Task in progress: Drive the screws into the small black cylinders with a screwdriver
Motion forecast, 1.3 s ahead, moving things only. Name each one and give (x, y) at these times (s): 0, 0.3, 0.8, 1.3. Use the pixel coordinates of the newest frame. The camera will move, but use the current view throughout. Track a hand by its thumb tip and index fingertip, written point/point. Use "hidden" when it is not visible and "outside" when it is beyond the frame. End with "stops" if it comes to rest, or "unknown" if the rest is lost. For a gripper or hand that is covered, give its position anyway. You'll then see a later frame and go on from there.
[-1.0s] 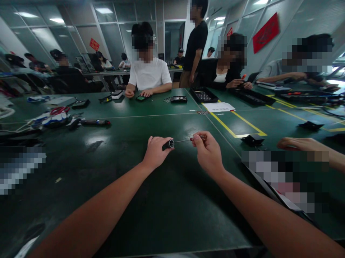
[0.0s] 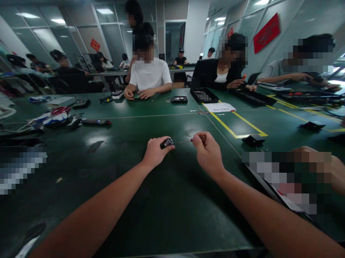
left hand: (173, 146)/(171, 139) (167, 140)/(165, 134) (174, 150)/(174, 147) (171, 149)/(171, 150)

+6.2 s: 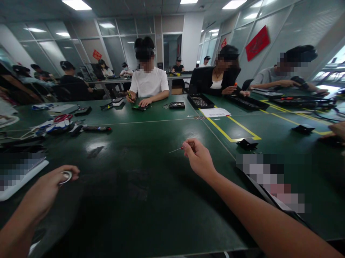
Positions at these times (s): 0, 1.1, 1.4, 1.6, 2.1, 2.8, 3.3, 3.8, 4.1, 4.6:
small black cylinder: (65, 177) (163, 152) stops
left hand: (79, 168)/(86, 170) (166, 154)/(168, 149) stops

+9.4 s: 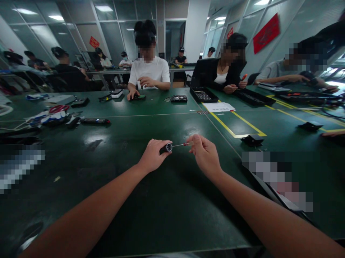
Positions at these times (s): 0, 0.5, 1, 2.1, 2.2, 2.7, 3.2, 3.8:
small red-handled screwdriver: (185, 144) (186, 145) (185, 145) (186, 142) (186, 143) (188, 141) (187, 143) (191, 140)
left hand: (170, 151)/(172, 143) (170, 152)/(172, 144) (170, 151)/(172, 143) (170, 152)/(173, 144) (170, 153)/(173, 144) (171, 153)/(173, 144) (172, 155)/(174, 145) (169, 147)/(168, 137)
right hand: (193, 135)/(187, 142) (190, 138)/(185, 139) (189, 139)/(187, 138) (192, 136)/(189, 139) (192, 137)/(189, 140) (193, 136)/(190, 139) (191, 138)/(189, 141) (196, 135)/(194, 138)

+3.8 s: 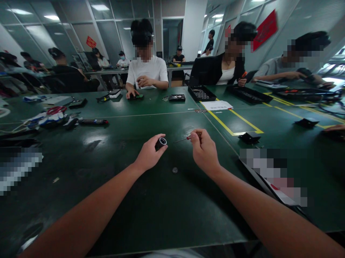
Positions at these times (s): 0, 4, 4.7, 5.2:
small red-handled screwdriver: (188, 138) (183, 144) stops
right hand: (193, 133)/(191, 136) (185, 135)/(183, 142) stops

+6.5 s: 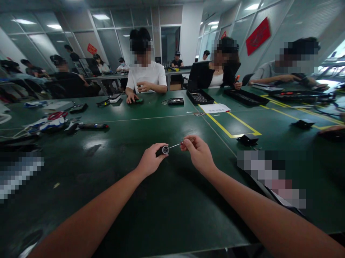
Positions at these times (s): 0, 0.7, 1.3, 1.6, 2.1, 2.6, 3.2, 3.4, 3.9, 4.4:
right hand: (184, 140)/(183, 141) (185, 143)/(180, 142) (185, 143)/(180, 145) (183, 145)/(181, 141) (186, 142)/(182, 145) (193, 134)/(189, 141) (185, 142)/(183, 144) (186, 141)/(180, 147) (186, 142)/(181, 138) (185, 143)/(182, 139)

